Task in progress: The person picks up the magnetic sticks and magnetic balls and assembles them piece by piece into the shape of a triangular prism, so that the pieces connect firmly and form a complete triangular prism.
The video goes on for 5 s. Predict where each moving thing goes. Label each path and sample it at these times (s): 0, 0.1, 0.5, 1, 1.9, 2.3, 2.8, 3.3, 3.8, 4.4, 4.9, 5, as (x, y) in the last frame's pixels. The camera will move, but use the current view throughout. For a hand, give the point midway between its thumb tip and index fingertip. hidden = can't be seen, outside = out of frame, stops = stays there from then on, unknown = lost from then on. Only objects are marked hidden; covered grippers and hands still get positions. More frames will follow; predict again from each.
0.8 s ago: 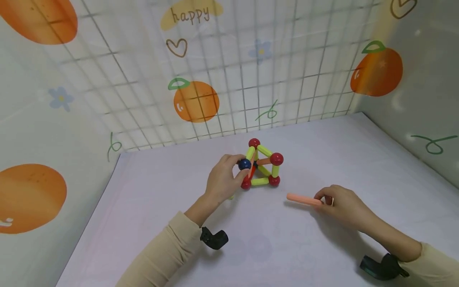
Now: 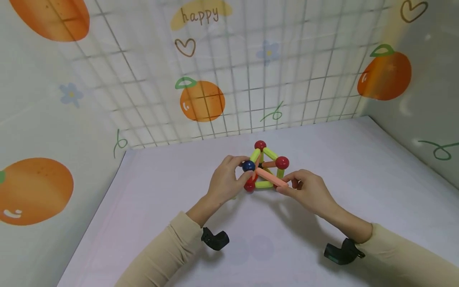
left hand: (249, 166) (249, 166) (249, 166) (249, 167) (249, 167) (249, 167) (248, 166) (248, 166) (249, 167) (238, 185) (227, 190) (227, 190)
right hand: (279, 187) (277, 187) (277, 186) (280, 186) (279, 182) (277, 181) (276, 181) (276, 181) (279, 169) stops

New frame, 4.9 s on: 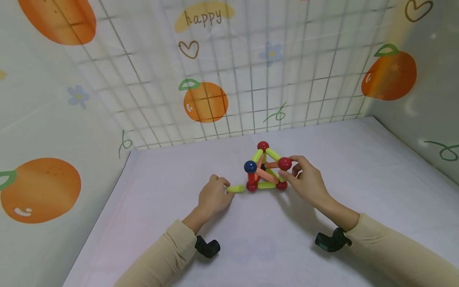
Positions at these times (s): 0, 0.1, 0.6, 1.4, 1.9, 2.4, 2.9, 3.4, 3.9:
short lime-green magnetic stick: (235, 189) (235, 189) (242, 155) (268, 160) (269, 161) (270, 162) stops
left hand: (230, 190) (230, 191) (239, 162) (259, 164) (261, 164) stops

